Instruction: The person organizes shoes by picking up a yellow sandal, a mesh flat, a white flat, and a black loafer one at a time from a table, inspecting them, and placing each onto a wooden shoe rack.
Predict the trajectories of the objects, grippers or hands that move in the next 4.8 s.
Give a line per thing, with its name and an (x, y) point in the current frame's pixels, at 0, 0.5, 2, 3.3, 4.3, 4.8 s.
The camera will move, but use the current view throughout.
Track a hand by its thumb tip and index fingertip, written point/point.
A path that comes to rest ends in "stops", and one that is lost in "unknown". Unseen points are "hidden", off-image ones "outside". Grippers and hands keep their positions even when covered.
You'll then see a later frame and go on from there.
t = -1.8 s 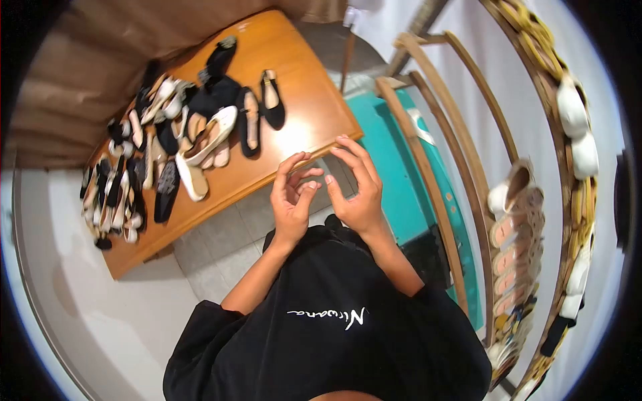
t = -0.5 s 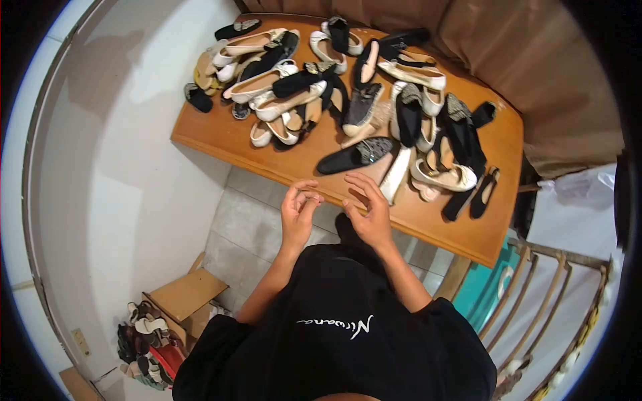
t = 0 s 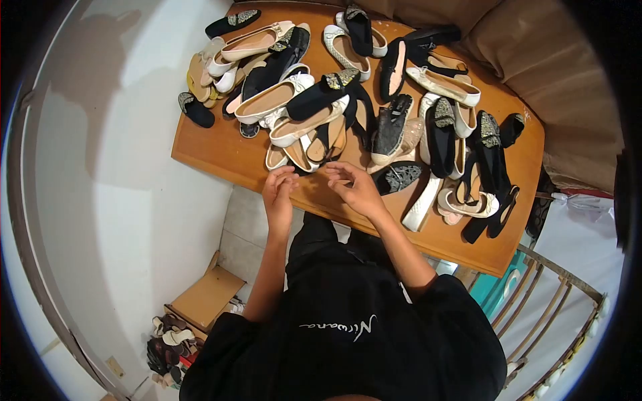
cream ballet flat with white toe and bow: (309, 122) (303, 127) (405, 203) (396, 199) (389, 201) (391, 207)
left hand: (290, 178)/(289, 168) (265, 130)/(275, 130) (389, 128)/(435, 142) (385, 132)/(422, 127) (385, 117)/(404, 127) (393, 126)/(400, 137)
right hand: (332, 184)/(328, 166) (307, 138)/(321, 131) (423, 214)/(405, 193) (410, 214)/(399, 188) (402, 212)/(400, 182) (403, 217)/(387, 197)

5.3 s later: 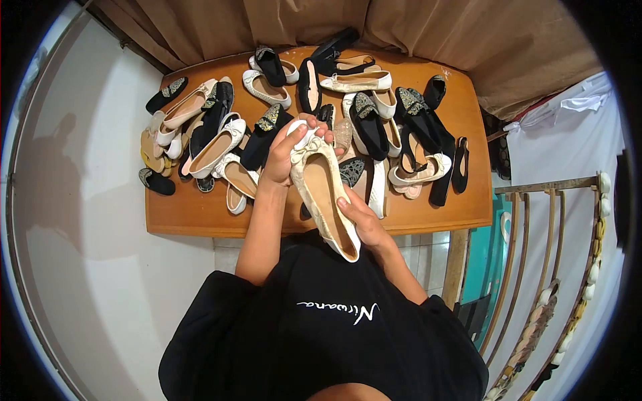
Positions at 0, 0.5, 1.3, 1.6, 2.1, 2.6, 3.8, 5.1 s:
cream ballet flat with white toe and bow: (324, 191) (321, 192) (351, 183) (407, 230) (463, 317) (484, 348) (552, 278) (552, 275)
left hand: (305, 126)/(315, 126) (301, 125)/(305, 130) (339, 119)/(376, 124) (420, 164)/(448, 177) (482, 276)/(488, 272) (488, 340)/(506, 322) (558, 267)/(559, 260) (559, 269)/(562, 267)
right hand: (339, 198)/(325, 183) (335, 196)/(320, 182) (350, 247)/(376, 198) (355, 285)/(414, 252) (424, 353)/(464, 338) (452, 367)/(480, 364) (544, 284)/(558, 287) (544, 285)/(556, 290)

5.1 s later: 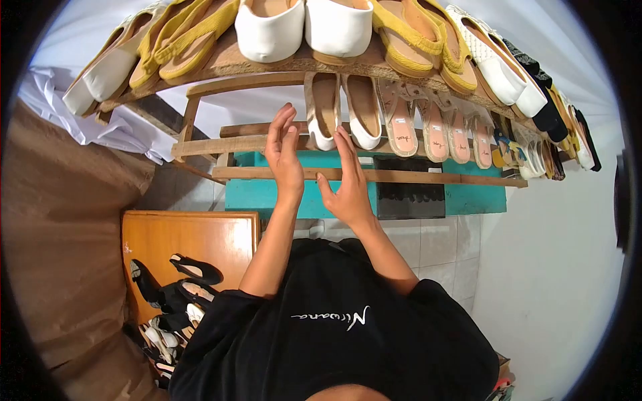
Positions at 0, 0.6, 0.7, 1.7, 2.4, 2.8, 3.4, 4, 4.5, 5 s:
black loafer with beaded toe: (185, 352) (185, 352) (185, 352) (185, 352) (185, 352) (185, 352) (188, 353) (191, 352) (191, 379) (199, 400)
left hand: (291, 127)/(291, 109) (289, 257)/(282, 238) (286, 295)/(276, 279) outside outside (199, 383)/(195, 380) (197, 367)/(197, 363) (198, 367)/(198, 361) (180, 391)/(175, 375) outside
right hand: (322, 175)/(339, 131) (310, 272)/(303, 245) (303, 301)/(291, 282) outside outside (199, 380)/(193, 377) (204, 372)/(195, 367) (206, 370)/(200, 365) (208, 399)/(202, 396) outside

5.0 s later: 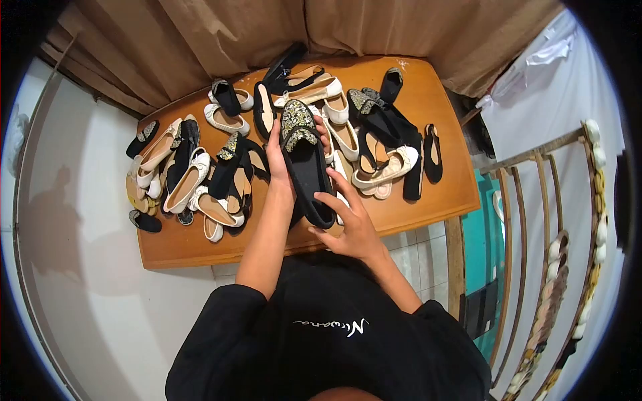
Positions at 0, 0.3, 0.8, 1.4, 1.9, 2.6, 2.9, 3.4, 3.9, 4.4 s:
black loafer with beaded toe: (307, 163) (322, 202) (383, 274) (485, 301) (513, 281) (546, 224) (553, 210) (547, 206) (554, 206) (556, 205)
left hand: (278, 118)/(315, 113) (292, 148)/(332, 155) (376, 234)/(407, 235) (499, 274)/(502, 286) (526, 258)/(524, 268) (559, 211)/(556, 204) (561, 208)/(560, 196) (551, 197)/(554, 189) (558, 201)/(562, 190) (537, 225)/(545, 215)
right hand: (315, 226)/(318, 196) (321, 270)/(332, 243) (354, 330)/(384, 323) (453, 343)/(480, 342) (491, 320)/(505, 317) (538, 247)/(544, 244) (548, 223)/(554, 221) (547, 215)/(554, 212) (549, 217)/(561, 212) (539, 236)/(551, 230)

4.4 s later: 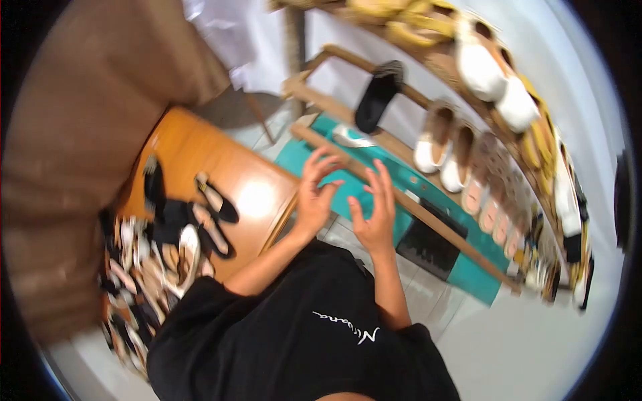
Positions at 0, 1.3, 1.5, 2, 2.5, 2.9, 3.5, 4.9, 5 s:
black loafer with gold patterned toe: (154, 183) (154, 183) (154, 183) (154, 183) (154, 183) (154, 183) (156, 184) (199, 280) (218, 279)
left hand: (337, 183)/(338, 158) (180, 357)/(173, 353) (171, 350)/(166, 346) (163, 296)/(157, 289) (152, 247)/(152, 245) (136, 233)/(129, 230) (146, 198)/(147, 196) (150, 244)/(169, 240) (170, 237)/(195, 233)
right hand: (348, 199)/(362, 171) (189, 357)/(176, 348) (183, 352)/(172, 342) (173, 301)/(168, 292) (172, 252)/(163, 242) (161, 245)/(154, 232) (156, 208)/(158, 196) (213, 321)/(218, 278) (228, 322)/(237, 280)

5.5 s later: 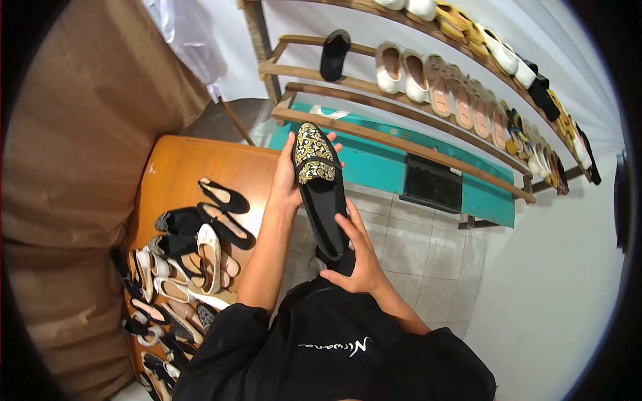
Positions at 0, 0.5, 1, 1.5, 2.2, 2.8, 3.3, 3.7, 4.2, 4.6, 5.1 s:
black loafer with beaded toe: (334, 55) (334, 55) (330, 71) (328, 65) (336, 54) stops
black loafer with gold patterned toe: (322, 192) (364, 107) (365, 68) (360, 67) (362, 63) stops
left hand: (291, 132)/(322, 128) (349, 62)/(354, 57) (364, 36)/(358, 36) (360, 47)/(364, 41) (353, 56)/(355, 37) (309, 125)/(299, 109) (260, 268)/(246, 262) (260, 314)/(247, 312) (214, 317)/(205, 316) (191, 300)/(187, 296) (182, 297)/(184, 290)
right hand: (322, 270)/(339, 213) (361, 166)/(374, 153) (359, 91)/(366, 85) (355, 84)/(360, 79) (353, 84)/(358, 73) (316, 118)/(313, 95) (266, 246)/(252, 237) (267, 304)/(257, 298) (210, 302)/(204, 298) (184, 289)/(176, 284) (180, 286)/(175, 284)

